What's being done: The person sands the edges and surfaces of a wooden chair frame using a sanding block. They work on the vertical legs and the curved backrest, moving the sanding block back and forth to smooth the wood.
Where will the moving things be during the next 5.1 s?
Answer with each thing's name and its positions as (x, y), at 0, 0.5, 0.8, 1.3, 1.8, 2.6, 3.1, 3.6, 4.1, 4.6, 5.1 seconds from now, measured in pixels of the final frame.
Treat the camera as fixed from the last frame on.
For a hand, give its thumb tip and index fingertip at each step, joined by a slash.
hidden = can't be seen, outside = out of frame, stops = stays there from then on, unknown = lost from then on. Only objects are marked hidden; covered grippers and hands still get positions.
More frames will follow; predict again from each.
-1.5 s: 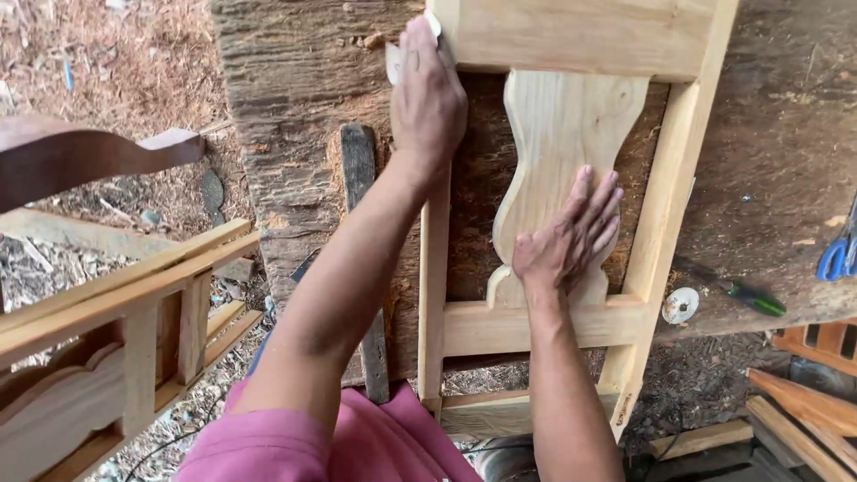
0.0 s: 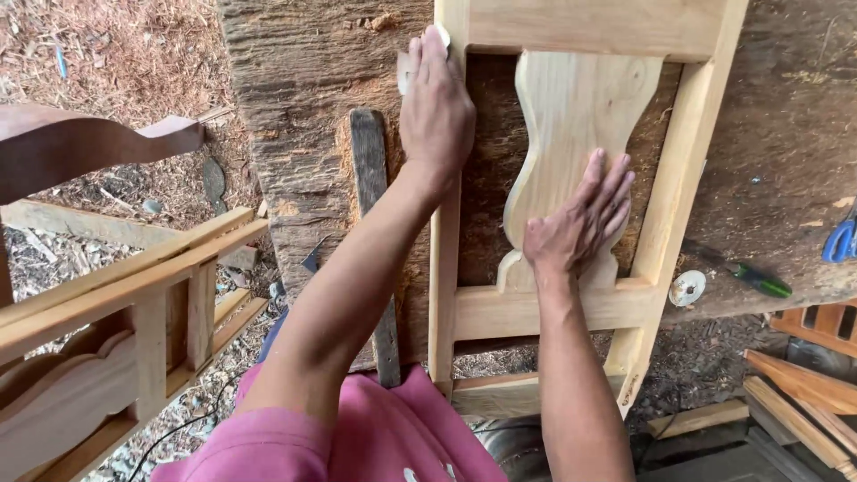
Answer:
small piece of sandpaper: (423, 56) (415, 44) (427, 62) (432, 133) (434, 63) (436, 74) (430, 37) outside outside (428, 19) (433, 36)
left hand: (447, 75)/(433, 38) (435, 79)/(449, 40) (444, 89)/(444, 52) (448, 158)/(454, 109) (465, 67)/(464, 20) (462, 74)/(461, 27) (466, 48)/(468, 2) (447, 23)/outside (458, 18)/outside (456, 40)/outside (463, 56)/(448, 10)
right hand: (533, 226)/(603, 153) (531, 206)/(606, 151) (525, 215)/(603, 154) (526, 207)/(607, 153) (533, 216)/(610, 154) (539, 223)/(611, 155) (535, 221)/(609, 156) (530, 219)/(610, 155) (528, 217)/(608, 154) (529, 219)/(608, 154) (545, 212)/(609, 156)

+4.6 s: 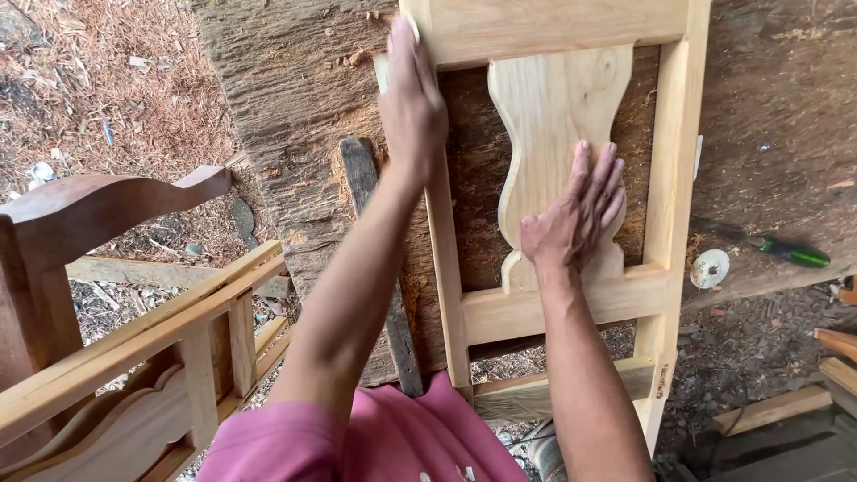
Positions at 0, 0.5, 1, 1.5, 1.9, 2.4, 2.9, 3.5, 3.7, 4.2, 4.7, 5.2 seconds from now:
small piece of sandpaper: (395, 51) (402, 65) (410, 124) (410, 144) (401, 86) (402, 101) (400, 68) (403, 72) (411, 131) (420, 215) stops
left hand: (423, 66)/(406, 30) (432, 79)/(413, 40) (434, 136)/(416, 102) (428, 150)/(413, 113) (431, 97)/(408, 65) (417, 121)/(411, 72) (428, 82)/(410, 47) (421, 99)/(409, 43) (423, 151)/(416, 101) (434, 232)/(426, 184) (441, 224)/(432, 186) (437, 225)/(428, 185)
right hand: (524, 220)/(589, 147) (536, 212)/(589, 149) (519, 222)/(587, 149) (526, 219)/(587, 148) (530, 223)/(587, 148) (528, 221)/(582, 149) (540, 225)/(580, 148) (535, 220)/(585, 148) (529, 220)/(584, 149) (535, 221)/(584, 147) (538, 211)/(582, 147) (541, 215)/(587, 149)

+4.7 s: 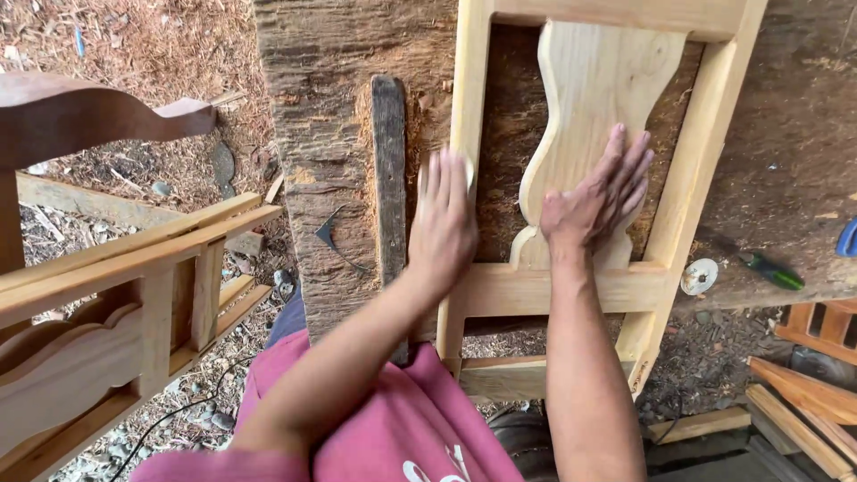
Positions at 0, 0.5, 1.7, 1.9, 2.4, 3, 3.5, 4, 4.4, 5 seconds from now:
light wooden chair back frame: (580, 182) (579, 183) (578, 190) (579, 185) (579, 188) (575, 191) (579, 188) (581, 190) (587, 202) (571, 194)
small piece of sandpaper: (446, 177) (444, 179) (447, 134) (449, 153) (439, 249) (437, 234) (447, 230) (448, 282) (326, 270) (278, 215)
left hand: (460, 189)/(459, 146) (458, 188)/(457, 143) (461, 155)/(463, 107) (462, 167)/(461, 125) (462, 257)/(451, 221) (444, 250)/(440, 243) (464, 251)/(444, 254) (449, 249)/(431, 261) (332, 255)/(333, 255) (283, 202)/(283, 203)
right hand: (563, 190)/(621, 129) (558, 198)/(622, 134) (558, 200)/(624, 136) (549, 194)/(623, 135) (560, 205)/(625, 134) (550, 198)/(623, 137) (545, 192)/(622, 137) (558, 195)/(624, 137) (525, 318)/(569, 303) (472, 329)/(497, 333)

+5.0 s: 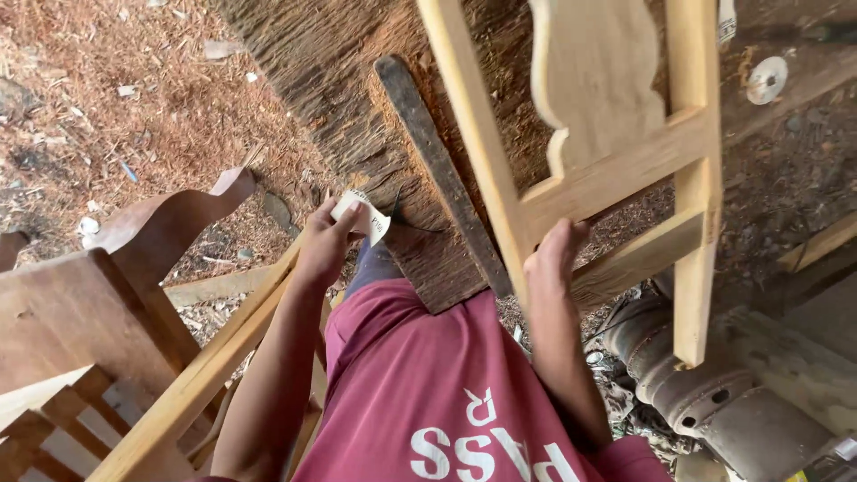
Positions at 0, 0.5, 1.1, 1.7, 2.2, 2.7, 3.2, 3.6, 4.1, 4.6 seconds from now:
light wooden chair back frame: (597, 70) (568, 100) (560, 109) (564, 118) (561, 118) (563, 111) (562, 113) (568, 114) (566, 106) (568, 104)
small piece of sandpaper: (362, 217) (372, 214) (458, 219) (429, 141) (446, 178) (456, 198) (444, 178) (443, 155) (428, 127) (452, 160)
left hand: (360, 204)/(360, 206) (377, 208)/(372, 197) (470, 221)/(459, 216) (435, 145)/(433, 146) (449, 178)/(449, 184) (467, 194)/(458, 207) (451, 176)/(447, 173) (456, 154)/(442, 153) (443, 128)/(424, 141) (467, 166)/(439, 165)
right hand: (558, 235)/(582, 230) (542, 250)/(564, 239) (562, 174)/(590, 138) (569, 182)/(594, 156) (567, 184)/(592, 158) (569, 179)/(591, 147) (572, 184)/(592, 155) stops

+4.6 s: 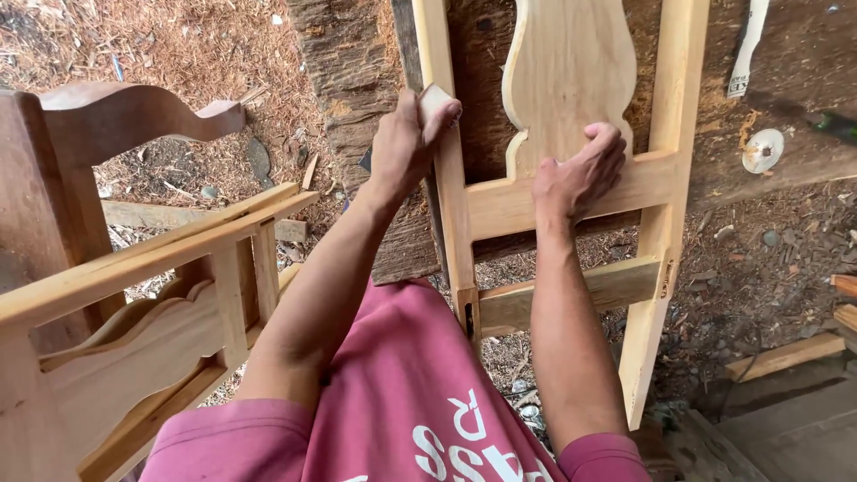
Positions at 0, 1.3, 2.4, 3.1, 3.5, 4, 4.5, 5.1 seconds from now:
light wooden chair back frame: (569, 86) (566, 104) (569, 148) (563, 126) (563, 117) (558, 124) (560, 138) (563, 143)
small piece of sandpaper: (435, 106) (443, 135) (446, 221) (443, 208) (442, 219) (442, 202) (445, 215) (453, 281)
left hand: (449, 111)/(422, 112) (435, 108)/(430, 111) (451, 222)/(442, 224) (447, 203)/(438, 213) (445, 212)/(434, 227) (439, 199)/(433, 212) (445, 217)/(439, 223) (457, 274)/(447, 270)
right hand: (551, 178)/(585, 145) (557, 177)/(585, 142) (534, 236)/(558, 171) stops

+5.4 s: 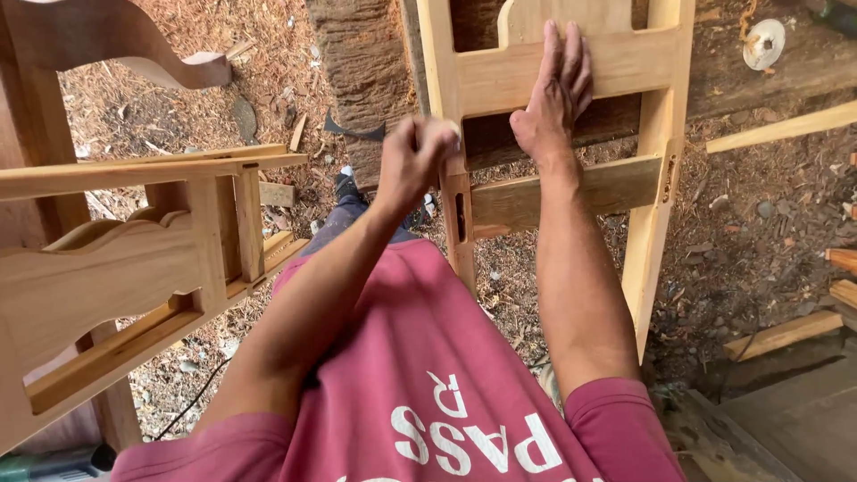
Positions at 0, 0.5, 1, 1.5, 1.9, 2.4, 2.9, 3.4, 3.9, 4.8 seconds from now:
light wooden chair back frame: (564, 11) (564, 4) (566, 5) (566, 8) (566, 1) outside outside outside outside outside
small piece of sandpaper: (446, 135) (449, 167) (450, 161) (443, 145) (443, 158) (442, 155) outside outside outside outside
left hand: (448, 135)/(436, 143) (450, 154)/(433, 164) (450, 153)/(437, 159) (444, 132)/(433, 144) (444, 139)/(438, 151) (444, 141)/(435, 156) outside outside outside outside
right hand: (537, 120)/(553, 26) (532, 120)/(554, 27) (530, 122)/(554, 29) (529, 120)/(552, 28) (531, 121)/(554, 26) (534, 119)/(554, 25) (508, 98)/(551, 12) outside (500, 51)/outside (500, 53)/outside

